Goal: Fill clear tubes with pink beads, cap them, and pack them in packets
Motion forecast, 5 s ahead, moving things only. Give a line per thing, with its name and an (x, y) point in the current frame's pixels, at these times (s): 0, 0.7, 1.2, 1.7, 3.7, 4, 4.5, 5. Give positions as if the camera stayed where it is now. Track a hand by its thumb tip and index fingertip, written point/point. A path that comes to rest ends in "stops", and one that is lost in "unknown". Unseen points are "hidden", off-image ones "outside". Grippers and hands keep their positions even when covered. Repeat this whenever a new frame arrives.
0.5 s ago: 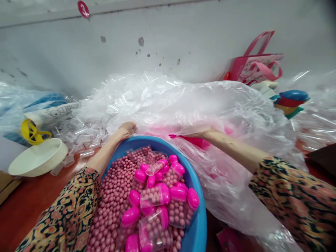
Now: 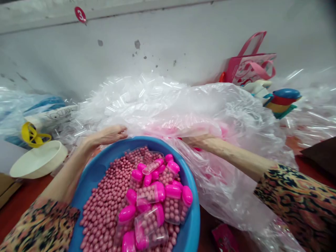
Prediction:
bunch of pink plastic caps: hidden hidden (190, 116) (183, 147) outside (102, 248) outside outside
clear tube of pink beads: hidden hidden hidden hidden hidden (115, 164) (94, 179) (77, 239)
left hand: (127, 136)/(128, 133) (161, 126)/(162, 121) (159, 121)/(160, 117) (134, 156)/(137, 157) (120, 168)/(122, 160) (124, 166)/(124, 161) (102, 184)/(109, 167) outside/(91, 213)

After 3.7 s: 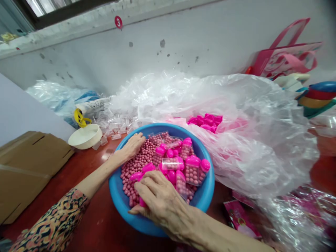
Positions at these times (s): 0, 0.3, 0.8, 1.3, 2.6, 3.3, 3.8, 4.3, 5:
bunch of pink plastic caps: (144, 183) (145, 182) (154, 193) (154, 206) stops
clear tube of pink beads: hidden (142, 143) (132, 146) (131, 172) (136, 179) (138, 188) (142, 184) (150, 186) (149, 186)
pink hinged plastic cap: hidden hidden hidden hidden (165, 167) (180, 165) (176, 170) (150, 174) (160, 161)
left hand: (145, 147)/(147, 142) (149, 145)/(149, 142) (138, 150)/(142, 140) (139, 183)/(140, 157) (144, 185)/(140, 173) (144, 191)/(141, 176) (150, 190)/(144, 176) (156, 191)/(149, 177) (155, 193)/(148, 180)
right hand: (127, 211)/(133, 193) (127, 210)/(138, 196) (152, 169)/(149, 165) (139, 178)/(146, 183) (156, 167)/(156, 166) (162, 170)/(172, 169) (162, 169)/(166, 166) (159, 179)/(150, 171) (153, 160)/(156, 158)

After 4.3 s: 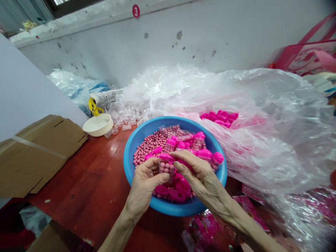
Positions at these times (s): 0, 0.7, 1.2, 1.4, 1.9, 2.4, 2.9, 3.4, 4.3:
clear tube of pink beads: (166, 170) (166, 169) (161, 169) (162, 172) (159, 174) (161, 174) (161, 173) (162, 175) (161, 177)
pink hinged plastic cap: (168, 158) (180, 146) (171, 153) (173, 158) (166, 163) (163, 164) (162, 162) (163, 162) (160, 163)
left hand: (172, 174)/(166, 162) (173, 176)/(166, 164) (169, 170)/(164, 166) (171, 173)/(166, 166) (166, 168)/(165, 165) (167, 169)/(166, 162) (167, 168)/(166, 163) (163, 166)/(166, 162) (159, 166)/(161, 154)
right hand: (177, 164)/(168, 156) (174, 144)/(176, 144) (160, 151)/(167, 152) (165, 156)/(169, 156) (158, 156)/(159, 159) (169, 163)/(165, 160) (171, 161)/(163, 162) (163, 180)/(166, 161) (158, 183)/(164, 156)

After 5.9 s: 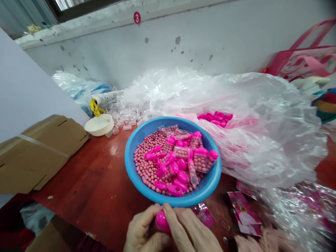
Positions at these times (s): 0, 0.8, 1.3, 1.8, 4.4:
clear tube of pink beads: (163, 230) outside outside outside outside
pink hinged plastic cap: (163, 220) outside outside outside outside
left hand: (169, 226)/(169, 206) outside/(215, 243) outside outside outside/(205, 234)
right hand: (175, 219)/(163, 200) (186, 199)/(172, 226) (200, 225)/(179, 238) (194, 210)/(180, 221) (189, 221)/(182, 230)

